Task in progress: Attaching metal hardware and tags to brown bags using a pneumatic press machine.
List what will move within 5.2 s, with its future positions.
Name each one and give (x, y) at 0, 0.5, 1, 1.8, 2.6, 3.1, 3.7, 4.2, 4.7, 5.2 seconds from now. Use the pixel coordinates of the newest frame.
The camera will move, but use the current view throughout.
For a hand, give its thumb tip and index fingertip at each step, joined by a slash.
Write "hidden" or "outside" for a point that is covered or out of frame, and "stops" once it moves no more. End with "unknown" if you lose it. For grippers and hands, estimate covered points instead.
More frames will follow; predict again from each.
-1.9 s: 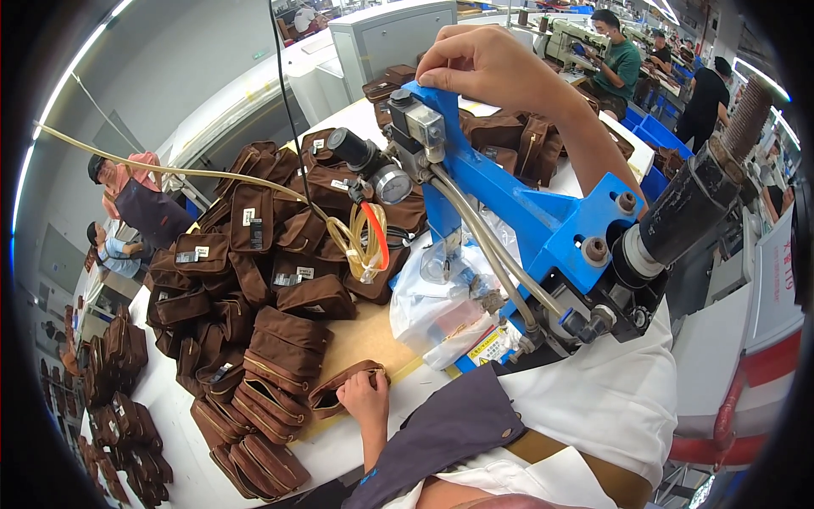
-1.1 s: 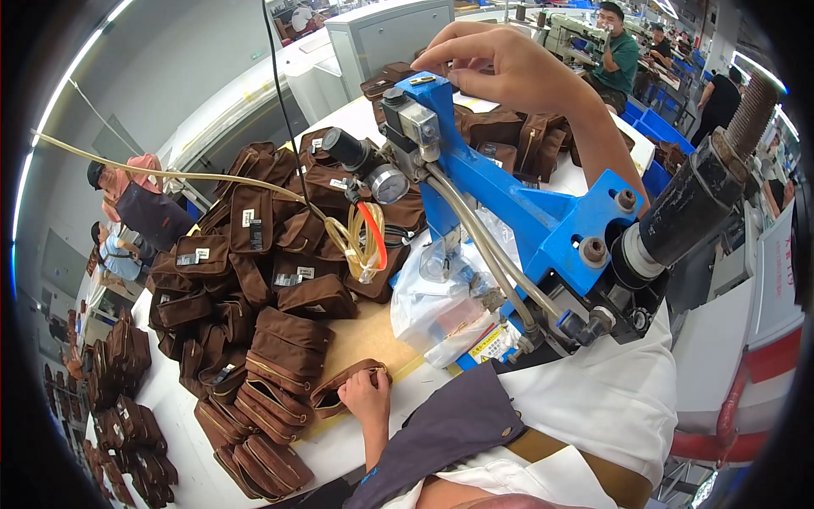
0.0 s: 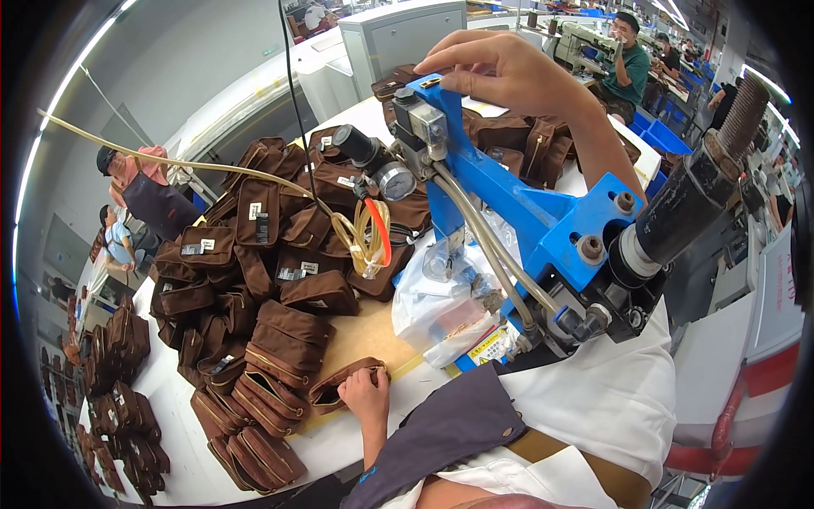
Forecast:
brown zippered pouch: (340, 386) (340, 383) (351, 377) (366, 376) (362, 372) (349, 373) (365, 377) (363, 382) (367, 380) (402, 394)
gold metal zipper pull: (431, 81) hidden hidden (449, 379) (423, 378) (428, 379) (433, 381) (421, 383) (418, 378) hidden
left hand: (380, 371)/(371, 378) (381, 374)/(367, 378) (389, 370)/(376, 370) (379, 377)/(356, 350) (401, 387)/(388, 362) (352, 384)/(362, 367) (410, 392)/(409, 385) stops
right hand: (445, 83)/(425, 73) (471, 108)/(464, 96) (541, 344)/(537, 345) (448, 376)/(444, 375) (423, 370)/(422, 367) (437, 373)/(436, 370) (438, 378)/(435, 374) (425, 384)/(427, 379) (415, 384)/(415, 376) (415, 389)/(416, 367)

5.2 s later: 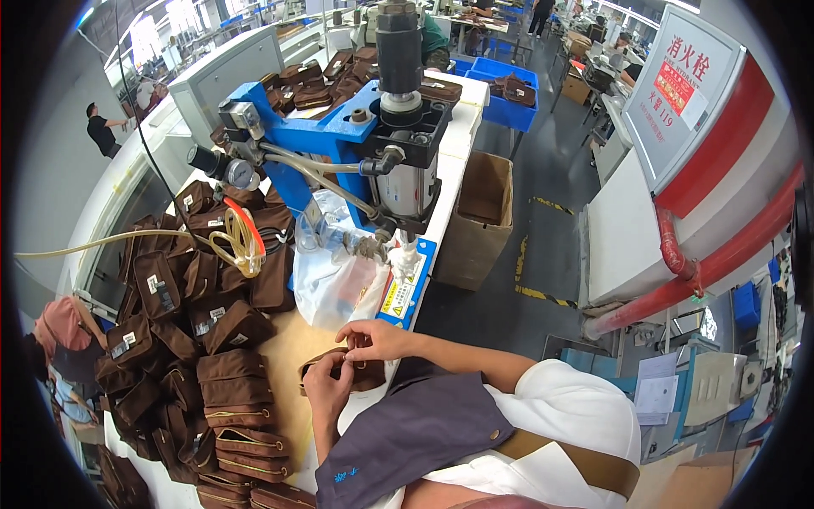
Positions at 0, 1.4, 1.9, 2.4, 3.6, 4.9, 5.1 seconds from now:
brown zippered pouch: (343, 370) (422, 278) (416, 278) (413, 280) (336, 313) (314, 304) (312, 300)
left hand: (349, 361)/(346, 358) (404, 242)/(402, 246) (401, 236)/(405, 242) (402, 238)/(406, 242) (376, 325)/(367, 313) (371, 326)/(350, 306) (367, 323)/(346, 304)
right hand: (350, 359)/(340, 340) (419, 260)/(407, 238) (421, 255)/(408, 237) (422, 254)/(408, 237) (365, 323)/(367, 294) (376, 313)/(371, 303) (375, 312)/(368, 298)

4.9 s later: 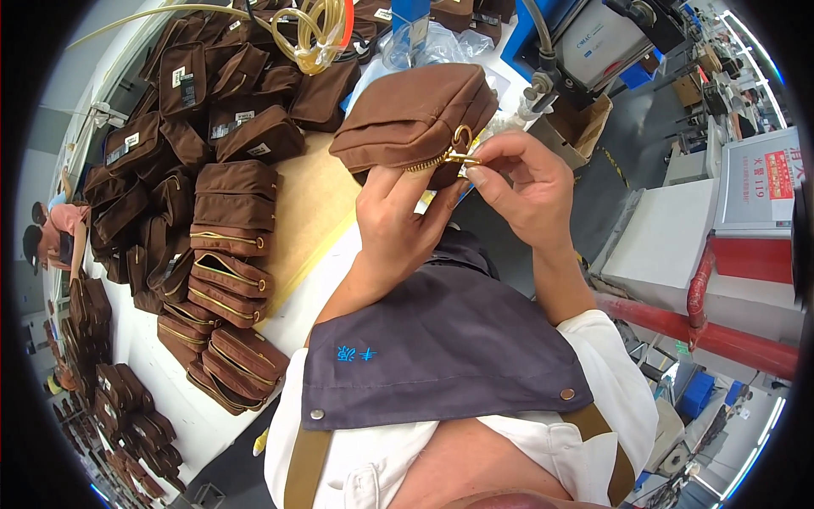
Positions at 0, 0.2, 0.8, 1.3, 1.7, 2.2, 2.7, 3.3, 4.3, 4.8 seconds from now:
brown zippered pouch: (413, 121) (414, 113) (540, 197) (540, 89) (530, 83) (517, 75) (504, 68) stops
brown zippered pouch: (230, 241) (230, 241) (230, 241) (230, 241) (230, 241) (230, 241) (230, 241) (230, 241) (213, 239) (225, 239)
left hand: (455, 182)/(445, 146) (453, 176)/(445, 141) (427, 200)/(428, 181) (347, 234)/(340, 223) (398, 213)/(395, 198) (448, 211)/(441, 197) (430, 211)/(421, 198) (236, 251)/(213, 248) (253, 213)/(237, 207) (259, 246)/(239, 245)
right hand: (478, 170)/(478, 154) (477, 168)/(482, 146) (540, 205)/(542, 168) (538, 100)/(554, 90) (517, 138)/(525, 134) (385, 172)/(387, 171) (386, 178)/(384, 175) (436, 185)/(432, 184) (345, 212)/(339, 199) (258, 203)/(236, 166)

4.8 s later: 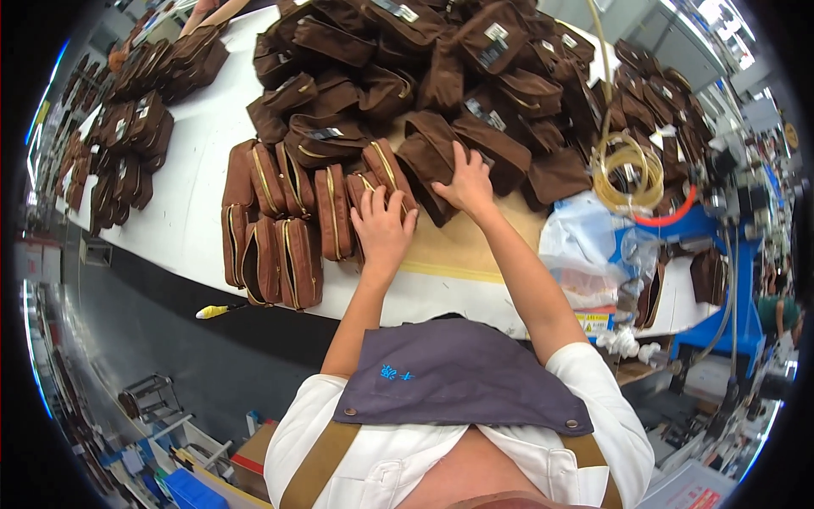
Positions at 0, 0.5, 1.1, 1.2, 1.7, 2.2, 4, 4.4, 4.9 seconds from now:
brown zippered pouch: (388, 173) (391, 176) (400, 172) (402, 170) (402, 181) (402, 181) (420, 214) stops
dark brown tagged bag: (431, 163) (439, 103) (427, 12) (427, 16) (408, 147) stops
left hand: (412, 217)/(400, 197) (416, 215)/(404, 197) (424, 214)/(415, 195) (420, 213)/(411, 192) (336, 138)/(315, 112) (381, 206)/(365, 190) (426, 256)/(429, 233) (420, 254)/(427, 230) (428, 252)/(423, 219)
right hand: (440, 185)/(458, 144) (477, 154)/(477, 123) (461, 25)/(450, 26) (460, 38)/(449, 43) (438, 233)/(436, 222) (438, 214)/(438, 206) (597, 286)/(601, 282) (608, 290)/(609, 287) (609, 283)/(607, 280)

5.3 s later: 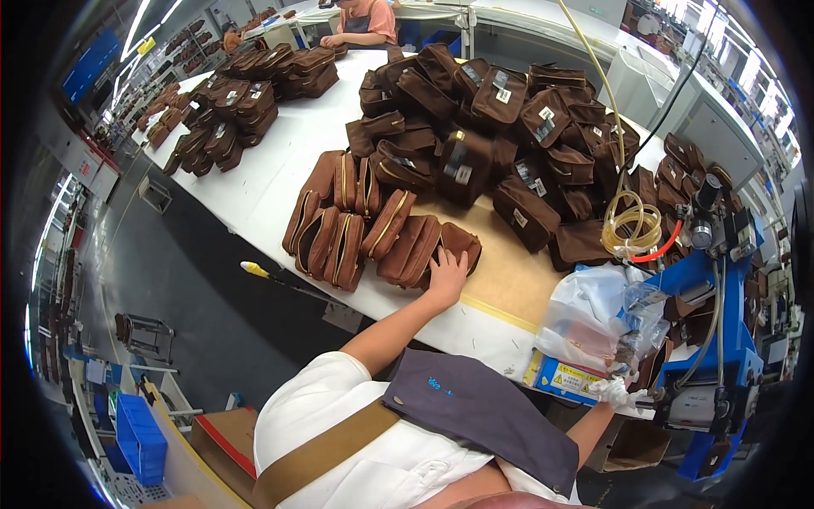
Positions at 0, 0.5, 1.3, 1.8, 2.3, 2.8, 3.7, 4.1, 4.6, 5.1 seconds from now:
brown zippered pouch: (460, 247) (458, 247) (485, 305) (486, 294) (488, 294) (492, 295) (491, 294) (495, 294) (488, 302) (491, 277)
left hand: (454, 280)/(463, 252) (453, 268)/(454, 258) (477, 288)/(480, 277) (477, 281)/(474, 273) (480, 283)/(479, 274) (488, 284)/(488, 272) (490, 281)/(487, 273) (494, 283)/(490, 275) (519, 317)/(534, 305) (518, 313)/(517, 308)
right hand: (617, 360)/(613, 357) (621, 359)/(622, 357) (756, 309)/(760, 298) (761, 230)/(760, 219) (768, 236)/(765, 224) (759, 227)/(756, 221) (763, 232)/(759, 224) (757, 243)/(757, 221) (718, 321)/(718, 316) (536, 389)/(533, 390)

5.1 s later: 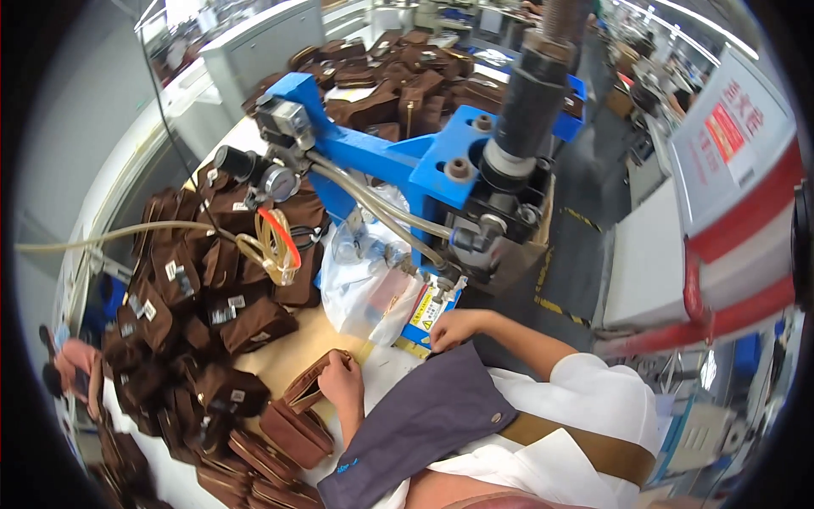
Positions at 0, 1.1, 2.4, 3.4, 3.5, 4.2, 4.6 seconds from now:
brown zippered pouch: (313, 380) (299, 392) (296, 397) (418, 413) (425, 407) (476, 288) (462, 292)
gold metal zipper pull: hidden hidden (336, 366) (401, 372) (411, 363) hidden hidden
left hand: (351, 361)/(346, 362) (340, 377)/(336, 378) (335, 383)/(335, 384) (394, 389)/(399, 383) (405, 378)/(409, 373) (456, 264)/(454, 265) (457, 253)/(459, 253)
right hand: (434, 347)/(436, 347) (344, 364)/(344, 362) (334, 370)/(333, 359) (408, 388)/(408, 382) (421, 382)/(418, 376) (474, 265)/(465, 249) (474, 270)/(460, 250)

